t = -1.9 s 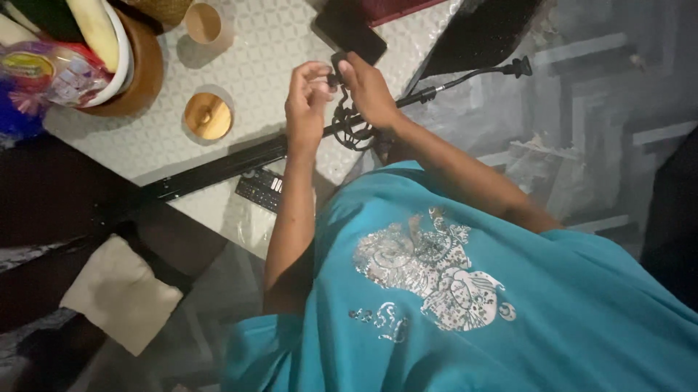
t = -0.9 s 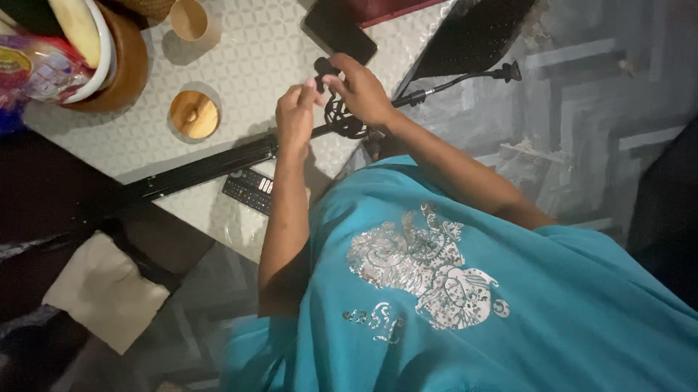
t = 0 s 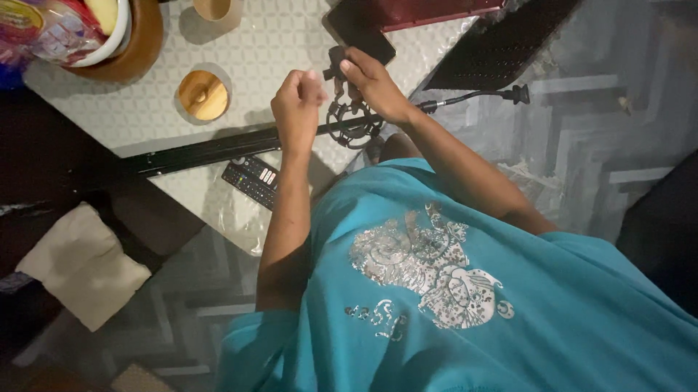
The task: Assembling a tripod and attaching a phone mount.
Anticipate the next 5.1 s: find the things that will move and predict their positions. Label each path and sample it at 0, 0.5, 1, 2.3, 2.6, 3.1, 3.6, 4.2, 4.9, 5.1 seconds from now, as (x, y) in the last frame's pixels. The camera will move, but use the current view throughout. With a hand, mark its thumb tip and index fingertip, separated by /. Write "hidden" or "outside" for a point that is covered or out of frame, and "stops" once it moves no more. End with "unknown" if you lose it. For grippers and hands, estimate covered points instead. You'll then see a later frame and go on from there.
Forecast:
black folding tripod stand with gooseneck: (318, 130) (318, 130) (318, 130) (318, 130) (318, 130) (318, 130) (294, 123) stops
black ring-shaped shock mount: (352, 112) (353, 112) (350, 112) (352, 113) (348, 72) stops
small black thumb screw: (328, 74) (328, 73) (325, 72) (296, 80) (254, 100) (254, 157) (296, 144) (312, 133) (304, 136) (296, 134)
left hand: (310, 73)/(318, 80) (307, 69)/(301, 55) (302, 64)/(285, 46) (303, 79)/(303, 78) (257, 102)/(256, 94) (258, 162)/(251, 151) (303, 147)/(294, 139) (320, 134)/(313, 130) (313, 132)/(305, 129) (305, 132)/(296, 127)
right hand: (342, 63)/(339, 72) (341, 62)/(338, 66) (339, 61)/(339, 69) (338, 75)/(336, 65) (340, 78)/(330, 64) (337, 83)/(324, 76) (355, 115)/(344, 103) (344, 113)/(337, 106) (342, 114)/(332, 104) (343, 115)/(341, 108)

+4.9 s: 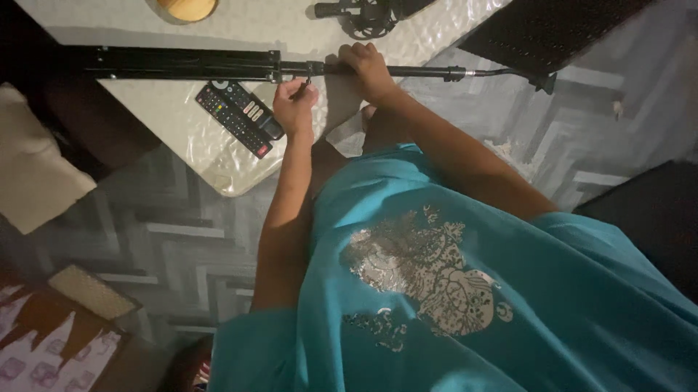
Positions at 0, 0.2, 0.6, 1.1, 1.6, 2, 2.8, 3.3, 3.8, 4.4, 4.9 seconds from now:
black folding tripod stand with gooseneck: (293, 68) (294, 67) (295, 79) (296, 94) (291, 88) (289, 89) (293, 90) (302, 88) (298, 93) stops
small black thumb screw: (301, 89) (294, 86) (264, 99) (262, 112) (264, 110) (281, 98) (318, 88) (320, 84) (321, 81) stops
left hand: (313, 87)/(304, 80) (305, 85)/(295, 76) (274, 93)/(262, 86) (273, 109)/(252, 92) (269, 109)/(255, 97) (291, 97)/(284, 84) (316, 86)/(321, 79) (322, 74)/(335, 61) (318, 83)/(325, 76) (315, 63)/(316, 66) (319, 69)/(325, 65)
right hand: (351, 74)/(341, 59) (350, 74)/(349, 66) (344, 91)/(339, 80) (323, 102)/(341, 100) (321, 107)/(328, 88) (320, 107)/(313, 79) (323, 105)/(322, 96) (333, 105)/(321, 96) (328, 113)/(332, 92) (323, 105)/(333, 93) (327, 104)/(336, 92)

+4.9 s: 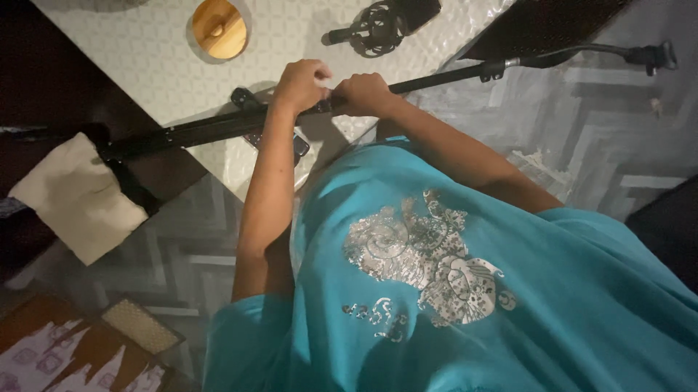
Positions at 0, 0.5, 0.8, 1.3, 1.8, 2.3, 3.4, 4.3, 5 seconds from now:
black folding tripod stand with gooseneck: (306, 108) (309, 106) (307, 106) (309, 107) (309, 111) (310, 112) (314, 111) (326, 100) (322, 100)
small black thumb screw: (327, 91) (327, 96) (325, 97) (326, 97) (329, 98) (331, 91) (336, 90) (352, 83) hidden
left hand: (324, 83)/(329, 79) (328, 88)/(319, 86) (324, 87)/(328, 82) (327, 85)/(316, 90) (332, 85)/(332, 87) (328, 82)/(336, 83) (327, 84)/(338, 80) (340, 118)/(346, 73) (281, 113)/(284, 84)
right hand: (333, 115)/(341, 103) (335, 112)/(340, 99) (333, 114)/(338, 101) (334, 113)/(340, 103) (337, 114)/(339, 105) (338, 117)/(336, 105) (349, 110)/(352, 113) (364, 102)/(356, 98) (360, 104)/(357, 93)

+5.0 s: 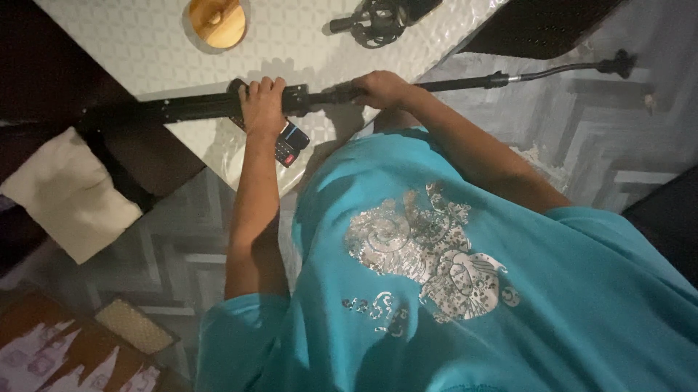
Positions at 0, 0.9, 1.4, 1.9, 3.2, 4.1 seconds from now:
black folding tripod stand with gooseneck: (318, 98) (315, 103) (319, 106) (319, 100) (322, 75) (324, 66)
small black thumb screw: hidden (343, 90) (350, 93) (347, 86) (350, 65) hidden
left hand: (277, 112)/(280, 83) (265, 110)/(277, 93) (269, 113)/(281, 96) (267, 106)/(279, 90) (266, 89)/(274, 66) (272, 92)/(274, 63)
right hand: (357, 102)/(353, 91) (353, 88)/(332, 90) (367, 91)/(339, 95) (340, 81)/(359, 83) (346, 62)/(360, 61) (359, 55)/(347, 38)

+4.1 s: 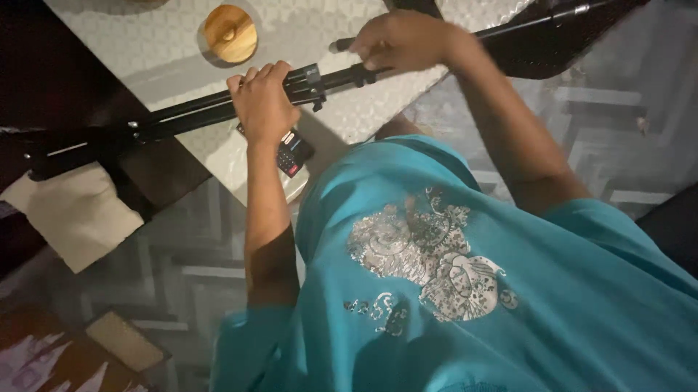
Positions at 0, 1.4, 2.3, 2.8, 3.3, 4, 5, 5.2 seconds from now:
black folding tripod stand with gooseneck: (336, 78) (330, 85) (327, 61) (343, 89) (365, 106) (486, 77) (547, 154) (516, 171)
left hand: (285, 103)/(288, 75) (285, 103)/(285, 85) (291, 101)/(281, 78) (310, 124)/(294, 95) (335, 135)/(322, 116) (453, 125)/(469, 91) (555, 146)/(564, 143) (536, 153)/(531, 140)
right hand: (370, 69)/(359, 52) (360, 81)/(375, 62) (379, 46)/(366, 21) (379, 85)/(375, 60) (381, 91)/(395, 73) (430, 157)/(445, 126) (510, 184)/(504, 167) (518, 174)/(510, 161)

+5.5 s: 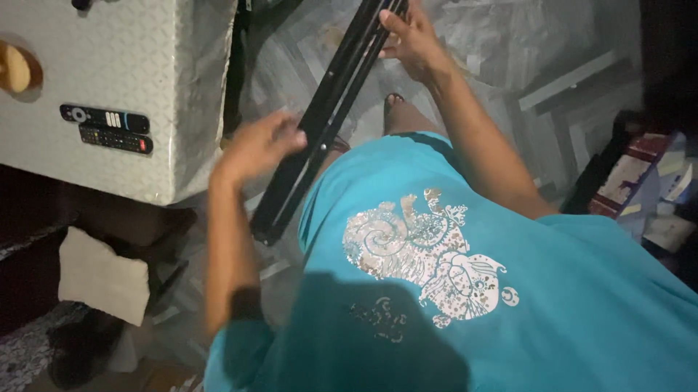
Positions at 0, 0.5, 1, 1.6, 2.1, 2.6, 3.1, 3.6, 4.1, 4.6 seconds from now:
black folding tripod stand with gooseneck: (358, 54) (344, 44) (366, 37) (377, 30) (395, 36) (376, 28) (396, 29) (362, 23) (367, 18) (371, 23)
left hand: (302, 141)/(296, 119) (286, 130)/(264, 125) (292, 126)/(284, 110) (302, 109)/(292, 102) (314, 104)/(323, 108) (288, 84)/(276, 65) (259, 116)/(256, 112) (253, 86)/(252, 87) (303, 89)/(310, 108) (315, 97)/(314, 114)
right hand: (382, 17)/(378, 1) outside outside outside outside outside outside unknown

